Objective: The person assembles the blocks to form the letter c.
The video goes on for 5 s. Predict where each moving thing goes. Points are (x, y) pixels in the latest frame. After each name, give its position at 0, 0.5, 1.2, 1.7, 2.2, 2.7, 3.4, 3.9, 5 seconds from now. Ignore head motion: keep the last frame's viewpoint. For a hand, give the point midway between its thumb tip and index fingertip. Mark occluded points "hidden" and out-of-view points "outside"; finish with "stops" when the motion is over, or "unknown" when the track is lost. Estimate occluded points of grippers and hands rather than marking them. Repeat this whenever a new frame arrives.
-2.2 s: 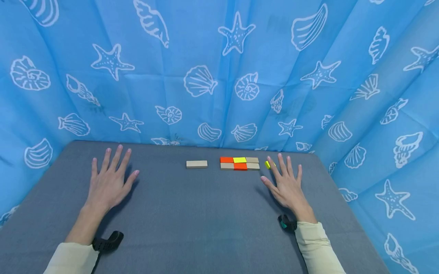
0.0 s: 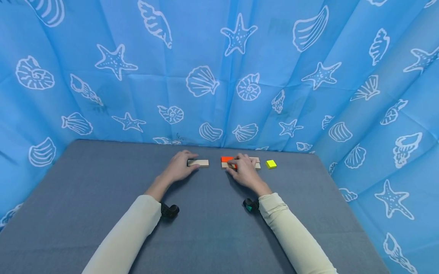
long wooden block: (198, 163) (198, 164) (190, 171) (189, 175) (177, 178) (173, 180) (173, 180) (173, 180) hidden
short wooden block: (227, 165) (226, 167) (220, 172) (217, 173) (209, 174) (200, 171) (187, 168) (183, 166) (183, 165)
left hand: (203, 160) (203, 164) (196, 170) (194, 174) (182, 177) (179, 178) stops
right hand: (231, 167) (230, 168) (224, 173) (221, 174) (213, 174) (204, 172) (191, 168) (188, 167) (187, 166)

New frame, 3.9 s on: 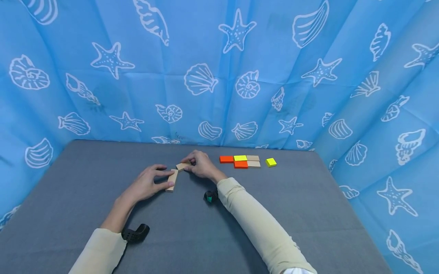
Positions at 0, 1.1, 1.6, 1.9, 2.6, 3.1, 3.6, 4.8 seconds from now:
orange block: (226, 159) (226, 159) (226, 159) (226, 159) (215, 160) (201, 161) stops
right hand: (187, 166) (186, 165) (198, 159) (218, 157) (217, 161) (202, 162) (199, 161) (207, 159)

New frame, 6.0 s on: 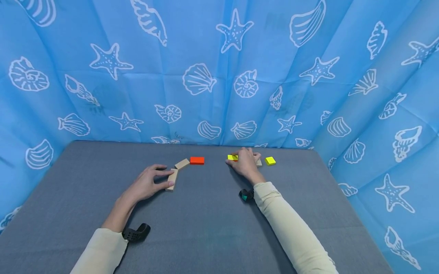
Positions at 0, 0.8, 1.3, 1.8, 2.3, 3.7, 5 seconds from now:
yellow rectangular block: (233, 158) (215, 163) stops
orange block: (242, 163) (242, 163) (242, 163) (242, 163) (241, 164) (212, 186) (176, 197)
right hand: (233, 158) (215, 164) (212, 162) (217, 162) (240, 165) (215, 188) (177, 198)

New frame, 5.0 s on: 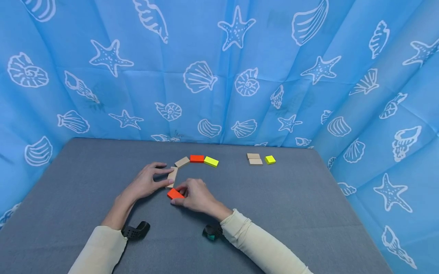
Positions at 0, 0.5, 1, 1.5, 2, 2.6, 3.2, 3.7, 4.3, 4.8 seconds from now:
short wooden block: (256, 161) (256, 161) (256, 161) (256, 161) (256, 161) (253, 163) (250, 165) (238, 173) (215, 187) (197, 200)
right hand: (177, 196) (176, 197) (175, 197) (175, 197) (205, 180) (249, 162) (254, 167) (241, 174) (218, 189) (199, 202)

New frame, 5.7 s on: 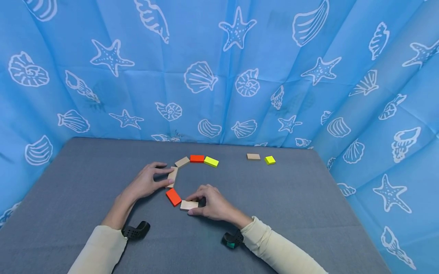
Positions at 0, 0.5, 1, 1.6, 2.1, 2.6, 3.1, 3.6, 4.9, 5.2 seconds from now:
short wooden block: (253, 156) (253, 156) (253, 156) (252, 157) (246, 167) (228, 183) (212, 201) (207, 206) stops
right hand: (191, 207) (203, 195) (244, 162) (255, 157) (249, 167) (230, 185) (214, 202) (209, 208) (233, 180) (255, 167)

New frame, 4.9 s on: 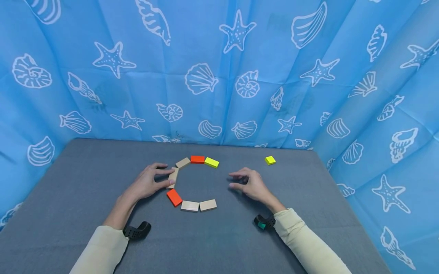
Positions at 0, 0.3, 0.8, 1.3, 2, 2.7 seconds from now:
small yellow square block: (270, 160) (270, 160) (270, 160) (262, 166) (233, 187) hidden
right hand: (234, 180) (255, 168) (275, 159) (264, 167) (235, 188) unknown

